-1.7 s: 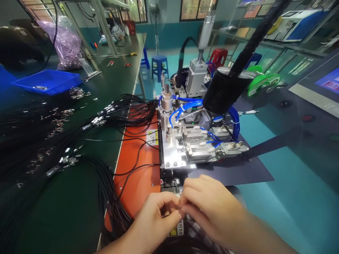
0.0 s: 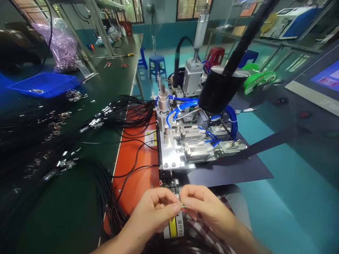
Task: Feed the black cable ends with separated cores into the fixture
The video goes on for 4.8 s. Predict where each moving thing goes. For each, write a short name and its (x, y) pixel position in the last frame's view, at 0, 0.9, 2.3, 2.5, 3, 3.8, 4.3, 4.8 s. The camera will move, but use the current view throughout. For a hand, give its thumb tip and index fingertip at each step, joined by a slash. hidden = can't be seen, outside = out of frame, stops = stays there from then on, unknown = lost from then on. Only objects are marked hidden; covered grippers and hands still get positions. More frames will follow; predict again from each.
black cable with separated cores: (180, 205) (179, 206) (172, 197) stops
left hand: (185, 202)/(179, 207) (181, 203)/(177, 206) (173, 193)/(171, 201) (174, 190)/(170, 198) (178, 192)/(171, 200) (173, 190)/(170, 197) stops
right hand: (182, 199)/(187, 208) (181, 197)/(186, 207) (176, 195)/(177, 201) stops

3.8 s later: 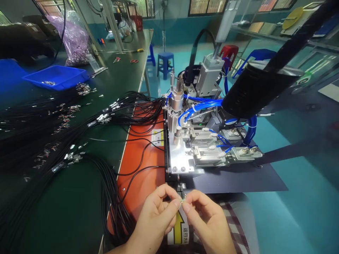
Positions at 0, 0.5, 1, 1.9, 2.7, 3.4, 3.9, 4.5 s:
black cable with separated cores: (181, 201) (181, 201) (181, 202) (181, 201) (184, 204) (184, 205) (182, 186) (184, 184)
left hand: (182, 196)/(177, 203) (181, 197)/(178, 203) (181, 198)/(179, 202) (183, 198)/(181, 204) (187, 201)/(182, 208) (189, 203)/(181, 211) (171, 193)/(184, 189) (172, 191)/(185, 184)
right hand: (183, 201)/(185, 209) (182, 202)/(185, 209) (182, 201)/(185, 209) (183, 201)/(185, 208) (187, 203)/(188, 213) (187, 205)/(189, 215) (190, 182)/(193, 191) (187, 180)/(190, 188)

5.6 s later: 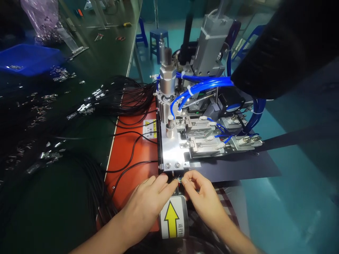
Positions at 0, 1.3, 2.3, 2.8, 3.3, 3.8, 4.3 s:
left hand: (165, 192)/(177, 182) (164, 189)/(176, 184) (162, 194)/(175, 183) (161, 205)/(175, 183) (163, 201)/(174, 182) stops
right hand: (182, 177)/(185, 186) (185, 177)/(183, 184) (181, 175)/(183, 184) (180, 185)/(181, 192) (182, 181)/(184, 189) (179, 176)/(180, 181) (183, 177)/(182, 183)

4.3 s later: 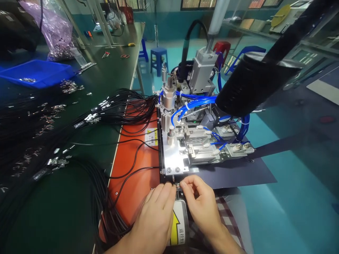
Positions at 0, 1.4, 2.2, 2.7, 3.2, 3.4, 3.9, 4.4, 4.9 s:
black cable with separated cores: (176, 186) (177, 186) (178, 185) (174, 187) (162, 190) (162, 189) (173, 185) (159, 187) (138, 175)
left hand: (167, 206)/(176, 188) (164, 202)/(177, 187) (169, 201)/(182, 191) (163, 210)/(171, 189) (157, 209)/(154, 188) (156, 203)/(156, 187) (166, 198)/(174, 187) (147, 208)/(154, 188) (146, 206)/(154, 185)
right hand: (184, 182)/(183, 188) (183, 179)/(184, 189) (182, 180)/(184, 192) (182, 182)/(183, 192) (182, 182)/(183, 193) (182, 181)/(184, 193) (182, 180)/(183, 191) (182, 182)/(183, 192) (205, 196)/(202, 207)

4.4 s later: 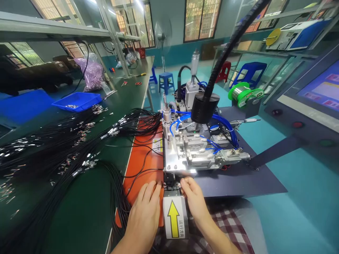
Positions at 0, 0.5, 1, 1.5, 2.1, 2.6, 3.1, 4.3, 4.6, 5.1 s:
black cable with separated cores: (164, 186) (147, 174) stops
black cable with separated cores: hidden hidden hidden (152, 246) (189, 209) (188, 198) (186, 198) (182, 194) stops
left hand: (154, 199)/(159, 185) (153, 198)/(159, 182) (155, 210)/(164, 211) (151, 233)/(152, 238) (190, 213)/(195, 206) (187, 201)/(192, 209) (186, 201)/(189, 210) (184, 185)/(181, 194) (181, 187)/(180, 194) (181, 191)/(178, 194)
right hand: (181, 178)/(183, 189) (202, 193)/(202, 204) (209, 207)/(211, 222) (196, 222)/(198, 234) (195, 206)/(192, 204) (197, 194)/(194, 201) (191, 198)/(191, 202) (180, 196)/(184, 207) (182, 195)/(183, 202) (186, 190)/(185, 200)

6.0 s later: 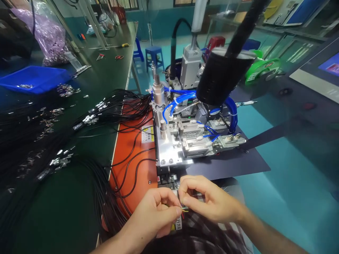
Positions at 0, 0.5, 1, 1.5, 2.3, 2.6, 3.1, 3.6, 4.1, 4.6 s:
black cable with separated cores: (181, 208) (178, 200) (176, 196) stops
left hand: (185, 207)/(178, 209) (182, 196)/(174, 202) (177, 192)/(173, 200) (179, 195)/(174, 204) (182, 197)/(173, 206) (181, 196)/(173, 204) (179, 193)/(173, 201) stops
right hand: (183, 198)/(187, 209) (182, 198)/(183, 202) (177, 194)/(180, 201) (181, 196)/(184, 205) (178, 193)/(181, 203) (177, 196)/(179, 202) stops

